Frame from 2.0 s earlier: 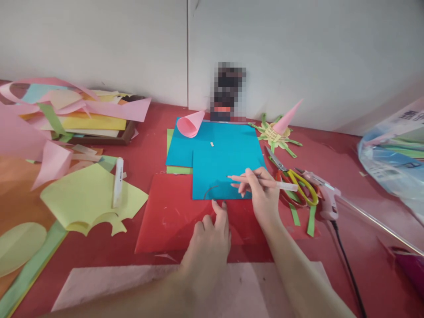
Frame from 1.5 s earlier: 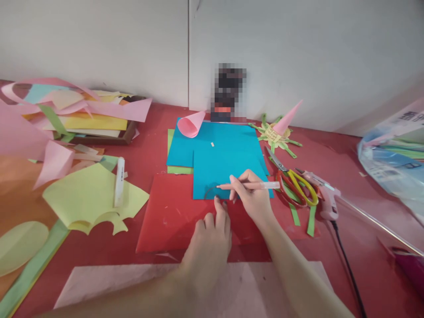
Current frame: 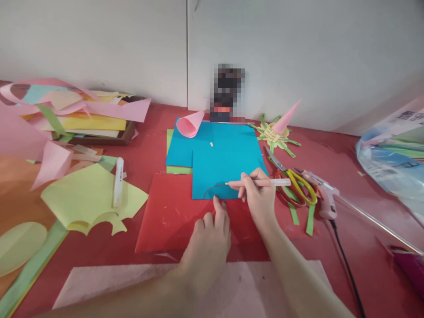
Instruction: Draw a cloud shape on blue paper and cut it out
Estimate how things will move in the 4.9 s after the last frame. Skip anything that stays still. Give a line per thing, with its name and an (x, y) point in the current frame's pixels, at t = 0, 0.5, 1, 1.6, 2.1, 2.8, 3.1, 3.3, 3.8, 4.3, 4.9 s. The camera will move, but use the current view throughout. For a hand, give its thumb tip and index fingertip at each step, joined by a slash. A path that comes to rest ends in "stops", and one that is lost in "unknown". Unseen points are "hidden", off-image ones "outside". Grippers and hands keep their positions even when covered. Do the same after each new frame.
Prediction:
pink pen: (258, 183) (251, 184) (260, 183) (265, 182) (258, 181) (258, 182) (261, 181) (263, 181) (266, 182) (261, 182) (267, 182)
right hand: (242, 173)/(248, 184) (236, 174)/(244, 186) (244, 173)/(250, 185) (253, 170)/(251, 184) (239, 173)/(246, 185) (241, 173)/(249, 186) (243, 173)/(252, 186) (243, 173)/(253, 185) (247, 174)/(257, 185) (244, 174)/(254, 186) (249, 176)/(259, 186)

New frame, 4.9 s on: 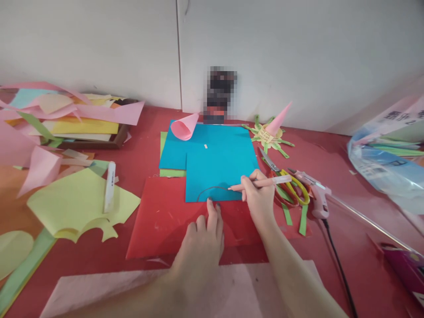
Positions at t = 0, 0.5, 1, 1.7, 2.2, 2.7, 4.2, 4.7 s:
pink pen: (260, 184) (260, 184) (262, 184) (262, 185) (260, 184) (262, 185) (251, 187) (253, 187)
right hand: (242, 178)/(251, 188) (243, 180)/(253, 189) (244, 180)/(253, 190) (245, 182)/(254, 191) (245, 181)/(254, 191) (246, 182)/(256, 191) (234, 174)/(234, 191) (237, 175)/(239, 193)

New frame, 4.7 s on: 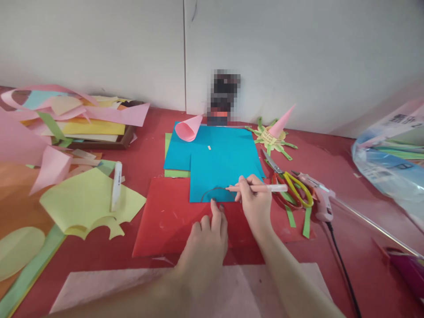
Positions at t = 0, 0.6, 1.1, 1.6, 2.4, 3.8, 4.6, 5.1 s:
pink pen: (256, 188) (254, 188) (250, 189) (247, 189) (242, 192) (244, 192) (255, 197) (236, 195)
left hand: (214, 232)/(220, 210) (213, 233)/(220, 210) (215, 233)/(220, 211) (215, 232)/(220, 211) (215, 233)/(220, 212) (215, 232)/(219, 212) (217, 231)/(219, 213) (216, 231)/(214, 220)
right hand: (241, 177)/(243, 194) (238, 177)/(240, 193) (234, 178)/(236, 193) (230, 179)/(233, 193) (224, 182)/(227, 196) (226, 182)/(225, 190) (239, 179)/(236, 181) (217, 186)/(222, 199)

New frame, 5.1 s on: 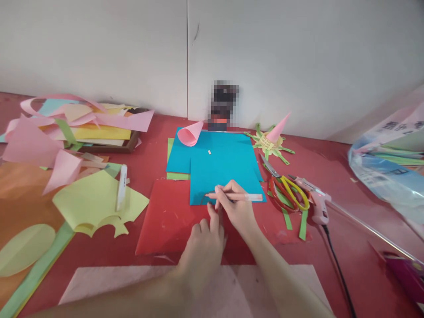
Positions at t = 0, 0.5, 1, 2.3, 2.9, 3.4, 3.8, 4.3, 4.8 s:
pink pen: (234, 196) (231, 197) (238, 195) (253, 193) (250, 193) (246, 193) (243, 193) (240, 195) (238, 196)
left hand: (215, 231)/(214, 221) (214, 232)/(213, 224) (214, 233)/(217, 217) (215, 231)/(220, 211) (214, 233)/(220, 211) (214, 233)/(219, 212) (215, 232)/(220, 211) (215, 232)/(219, 213) (214, 233)/(217, 216)
right hand: (216, 188)/(221, 200) (214, 191)/(220, 202) (226, 183)/(229, 196) (239, 181)/(243, 194) (235, 181)/(239, 195) (232, 181)/(237, 196) (228, 182)/(234, 197) (224, 183)/(231, 197) (221, 185)/(228, 197)

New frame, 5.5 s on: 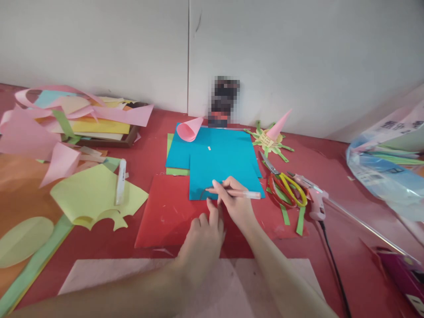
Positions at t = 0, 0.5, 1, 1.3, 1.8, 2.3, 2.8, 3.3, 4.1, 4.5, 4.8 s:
pink pen: (233, 193) (231, 194) (232, 193) (230, 193) (238, 190) (260, 189) (235, 190) (231, 192) (251, 187) (261, 188) (261, 187)
left hand: (213, 227)/(214, 216) (211, 227)/(213, 219) (215, 227)/(214, 216) (214, 227)/(213, 217) (215, 226)/(215, 213) (214, 226)/(219, 205) (212, 227)/(217, 210) (212, 228)/(215, 215) (214, 227)/(220, 207) stops
right hand: (216, 184)/(223, 196) (212, 185)/(220, 198) (213, 184)/(221, 196) (213, 185)/(221, 197) (222, 180)/(225, 194) (256, 172)/(249, 181) (222, 180)/(228, 192) (218, 182)/(223, 197) (243, 174)/(239, 181) (256, 173)/(253, 177) (255, 173)/(252, 177)

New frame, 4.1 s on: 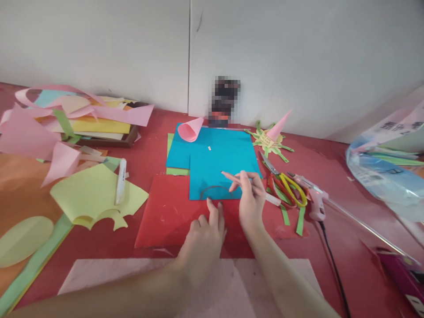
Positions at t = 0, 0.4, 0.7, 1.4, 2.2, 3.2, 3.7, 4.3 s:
pink pen: (251, 187) (262, 188) (261, 187) (260, 187) (234, 189) (236, 187) (229, 186) (229, 187)
left hand: (214, 227)/(220, 207) (217, 226)/(219, 205) (218, 225)/(220, 205) (218, 227)/(221, 207) (213, 227)/(217, 212) (192, 185)/(195, 182) (191, 187)/(195, 183) (196, 183)/(198, 183)
right hand: (243, 174)/(240, 181) (256, 173)/(254, 177) (256, 173)/(252, 178) (254, 172)/(251, 176) (223, 178)/(219, 186) (228, 175)/(220, 186) (215, 175)/(221, 190) (216, 176)/(220, 190)

